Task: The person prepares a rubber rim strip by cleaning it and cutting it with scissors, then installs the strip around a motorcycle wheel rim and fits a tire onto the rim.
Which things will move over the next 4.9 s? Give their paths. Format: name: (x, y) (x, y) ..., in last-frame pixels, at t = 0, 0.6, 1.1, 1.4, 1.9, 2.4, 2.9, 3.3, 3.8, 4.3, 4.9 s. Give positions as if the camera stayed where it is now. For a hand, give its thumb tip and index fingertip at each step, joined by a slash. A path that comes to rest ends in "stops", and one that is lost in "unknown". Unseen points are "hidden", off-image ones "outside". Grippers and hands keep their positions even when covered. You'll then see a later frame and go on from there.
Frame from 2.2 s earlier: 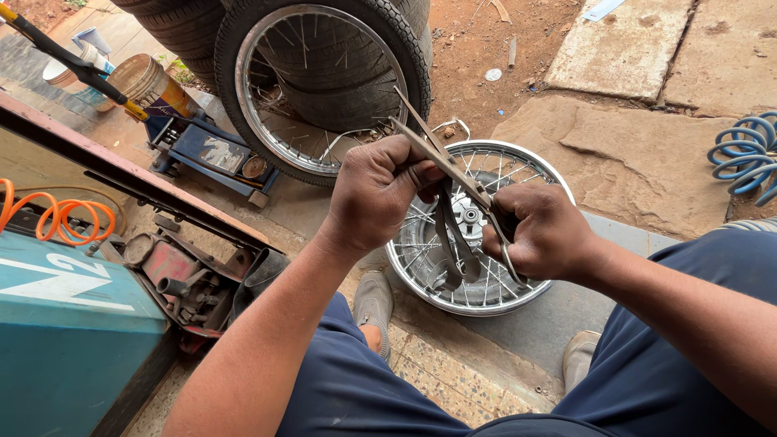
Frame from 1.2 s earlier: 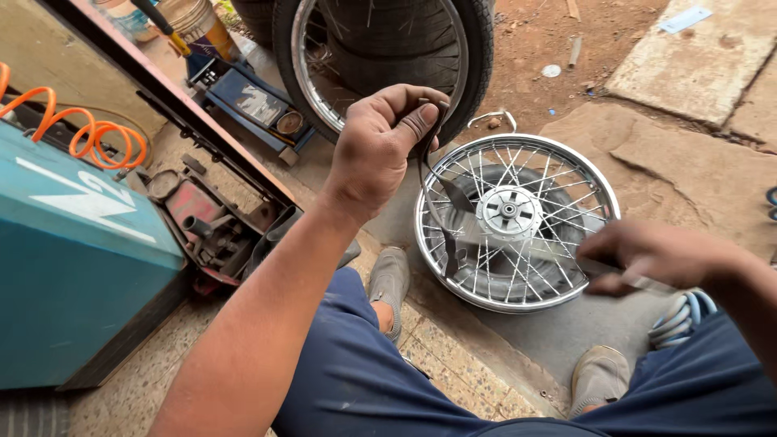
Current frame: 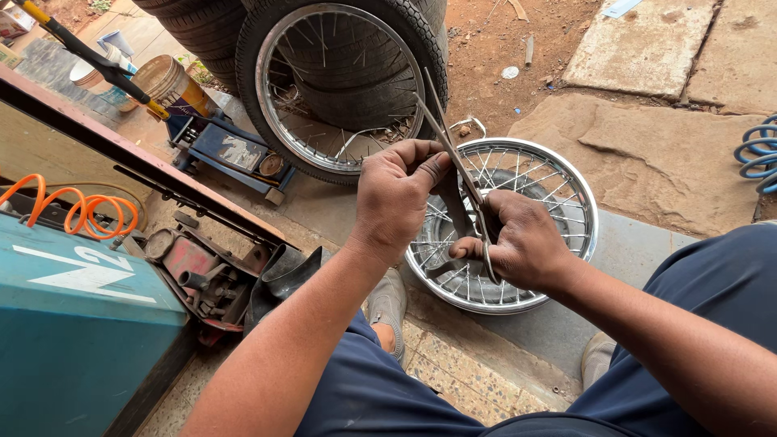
metal scissors: (470, 188) (492, 181) (475, 399) (484, 376) (497, 346) (506, 322) (501, 384) stops
black rubber rim strip: (454, 204) (451, 199) (386, 176) (399, 183) (394, 185) (377, 192) (389, 199) (435, 170) (509, 156) (509, 144) (512, 121)
left hand: (445, 154)/(453, 151) (441, 145)/(447, 145) (349, 108)/(358, 107) (352, 105)/(364, 105) (335, 101)/(346, 100) (309, 99)/(319, 113) (322, 103)/(340, 114) (336, 99)/(358, 125) (379, 230)/(384, 173) (343, 196)/(351, 169) (306, 171)/(307, 145)
right hand: (449, 256)/(477, 225) (465, 236)/(499, 235) (499, 401)/(501, 390) (464, 416)/(464, 405) (446, 415)/(445, 400) (539, 340)/(540, 333) (458, 292)/(470, 270) (484, 183)/(475, 185) (620, 138)/(637, 132) (679, 124)/(704, 126) (689, 89)/(712, 98)

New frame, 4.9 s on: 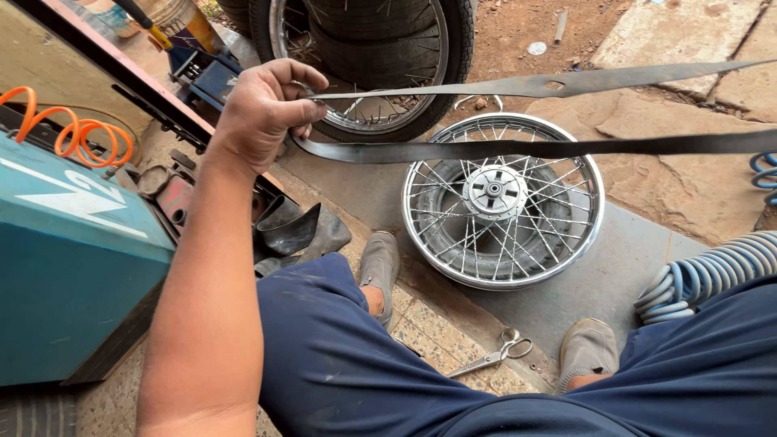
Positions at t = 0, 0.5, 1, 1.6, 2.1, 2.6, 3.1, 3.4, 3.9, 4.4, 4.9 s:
black rubber rim strip: (546, 86) (547, 82) (543, 105) (543, 76) (504, 165) (486, 223) (475, 179) (484, 174) (479, 199) (491, 110) (492, 160)
chrome spoked wheel rim: (499, 198) (499, 198) (499, 198) (499, 198) (499, 198) (499, 198) (499, 198) (454, 125) (473, 180) stops
left hand: (321, 113)/(325, 85) (323, 93)/(318, 75) (327, 83)/(328, 91) (309, 38)/(330, 75) (354, 38)/(354, 50) (368, 161)/(355, 169) (380, 201)/(372, 203) (395, 163)/(387, 164) (400, 277)/(386, 277) (399, 122)/(401, 121) (400, 116)/(399, 111)
right hand: (732, 74)/(753, 87) (762, 61)/outside outside outside/(771, 72) (695, 69)/(687, 75) (613, 178)/(612, 169) (576, 163)/(599, 170) (578, 223)/(585, 234) (554, 169)/(566, 171) (595, 113)/(590, 113) (588, 107)/(589, 112)

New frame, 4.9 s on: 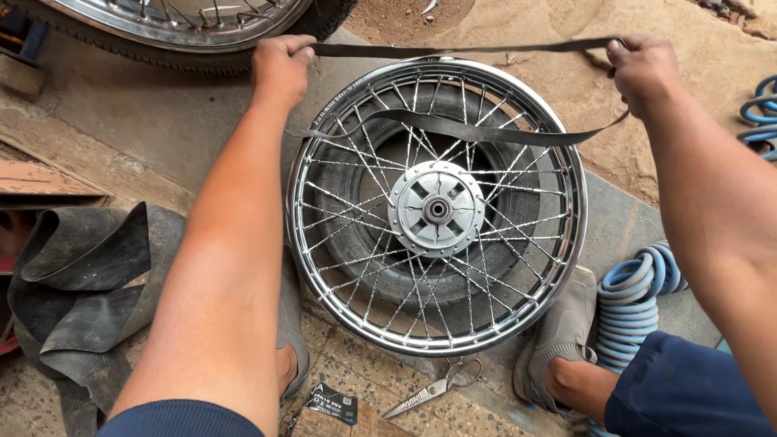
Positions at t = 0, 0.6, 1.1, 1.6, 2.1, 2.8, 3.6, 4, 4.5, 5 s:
black rubber rim strip: (461, 127) (457, 136) (449, 115) (440, 115) (453, 116) (454, 123) (448, 125) (450, 125) (428, 217) (424, 243)
left hand: (311, 48)/(308, 36) (318, 91)/(321, 81) (328, 98)/(330, 91) (310, 109)/(310, 106) (316, 109)/(311, 107) (318, 105)/(322, 98) (306, 113)/(314, 105) (299, 126)/(307, 117) (281, 195)/(277, 189) (286, 226)/(292, 221)
right hand: (608, 43)/(604, 48) (589, 120)/(589, 122) (589, 127)/(587, 127) (598, 133)/(591, 133) (603, 137)/(596, 131) (589, 146)/(584, 143) (586, 161)/(581, 160) (590, 176)/(579, 171) (577, 219)/(570, 210) (561, 249)/(544, 250)

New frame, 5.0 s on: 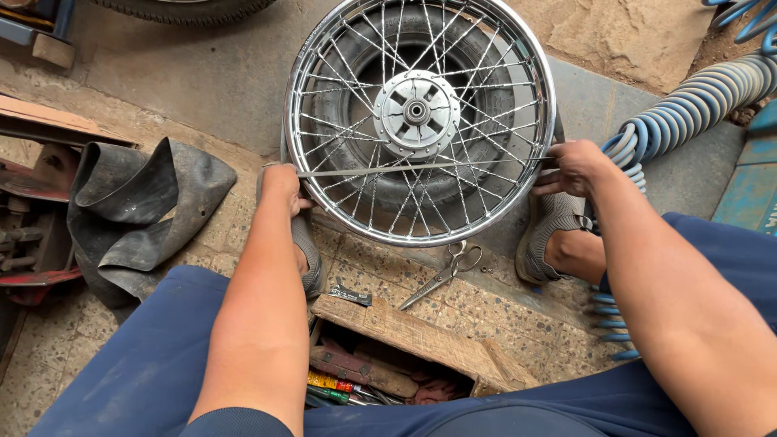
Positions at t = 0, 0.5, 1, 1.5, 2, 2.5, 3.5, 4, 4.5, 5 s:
black rubber rim strip: (419, 166) (422, 205) (419, 247) (422, 237) hidden hidden (490, 207) (430, 225) (420, 223) (422, 203)
chrome spoked wheel rim: (418, 113) (418, 113) (418, 113) (417, 107) (419, 113) (411, 117) (437, 80) (405, 108) (401, 110) (413, 107)
left hand: (293, 168)/(298, 165) (311, 196)/(316, 186) (380, 237)/(374, 234) (376, 227)/(371, 233) (364, 217)/(361, 222) (326, 205)/(320, 209) (358, 89)/(357, 95) outside/(401, 10) outside outside
right hand: (546, 153)/(532, 159) (530, 198)/(542, 166) (465, 243)/(467, 246) (469, 224)/(470, 222) (489, 204)/(488, 207) (528, 157)/(541, 158) (437, 124)/(538, 43) (413, 150)/(462, 57) (378, 120)/(383, 111) (370, 26)/(369, 15)

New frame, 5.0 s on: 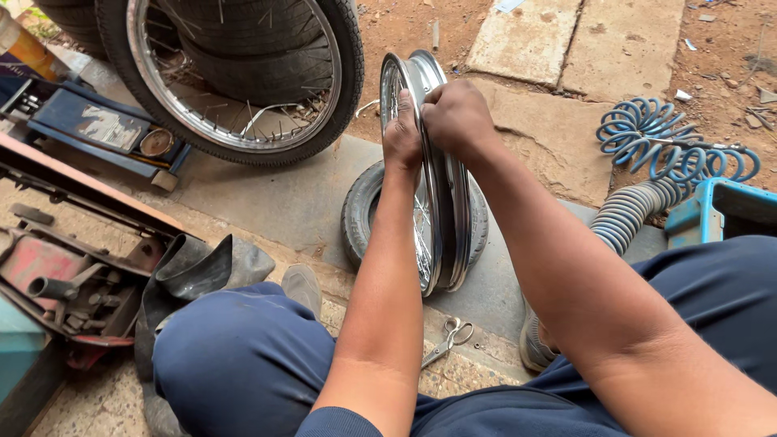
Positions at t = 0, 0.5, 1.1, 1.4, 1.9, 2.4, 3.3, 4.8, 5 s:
black rubber rim strip: (446, 212) (450, 214) (454, 216) (456, 214) (451, 208) (458, 217) (436, 190) (440, 174) (438, 151)
chrome spoked wheel rim: (431, 176) (437, 176) (440, 176) (442, 176) (440, 173) (443, 176) (420, 172) (423, 160) (425, 162)
left hand: (401, 90)/(432, 105) (407, 82)/(433, 94) (409, 89)/(437, 96) (412, 89)/(440, 97) (407, 90)/(430, 96) (410, 91)/(439, 97) (403, 87)/(406, 106) (418, 100)/(417, 108) (430, 108)/(429, 99)
right hand: (426, 106)/(422, 106) (425, 95)/(424, 108) (432, 95)/(433, 102) (429, 89)/(446, 80) (427, 98)/(424, 105) (433, 94)/(444, 97) (421, 109)/(432, 85) (437, 156)/(455, 147) (437, 162)/(456, 157)

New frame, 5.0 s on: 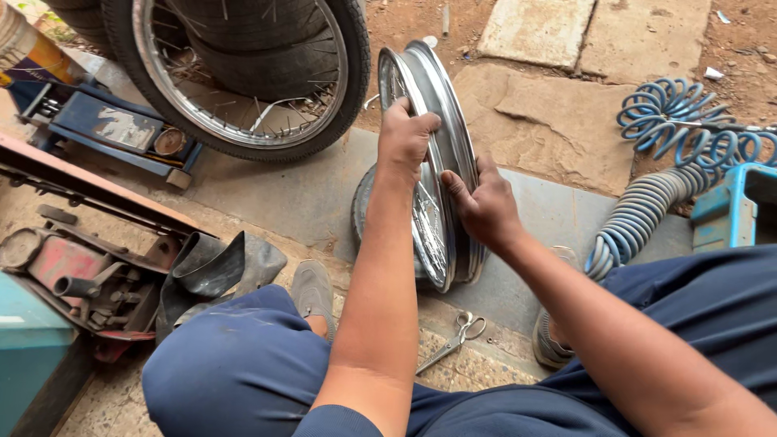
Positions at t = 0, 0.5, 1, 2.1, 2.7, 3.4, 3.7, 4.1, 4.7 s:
black rubber rim strip: (444, 158) (450, 161) (445, 167) (449, 177) (450, 178) (450, 183) (449, 179) stops
left hand: (436, 111)/(435, 102) (432, 96)/(432, 101) (413, 102)/(416, 103) (422, 102)/(429, 111) (421, 104)/(429, 112) (423, 103)/(429, 113) (421, 103)/(428, 111) (415, 100)/(423, 107) (413, 97)/(419, 112)
right hand: (442, 171)/(464, 164) (474, 184)/(471, 179) (454, 105)/(444, 134) (454, 116)/(451, 151) (451, 125)/(447, 152) (454, 153)/(457, 173) (465, 227)/(467, 234) (444, 117)/(441, 147) (451, 112)/(440, 144)

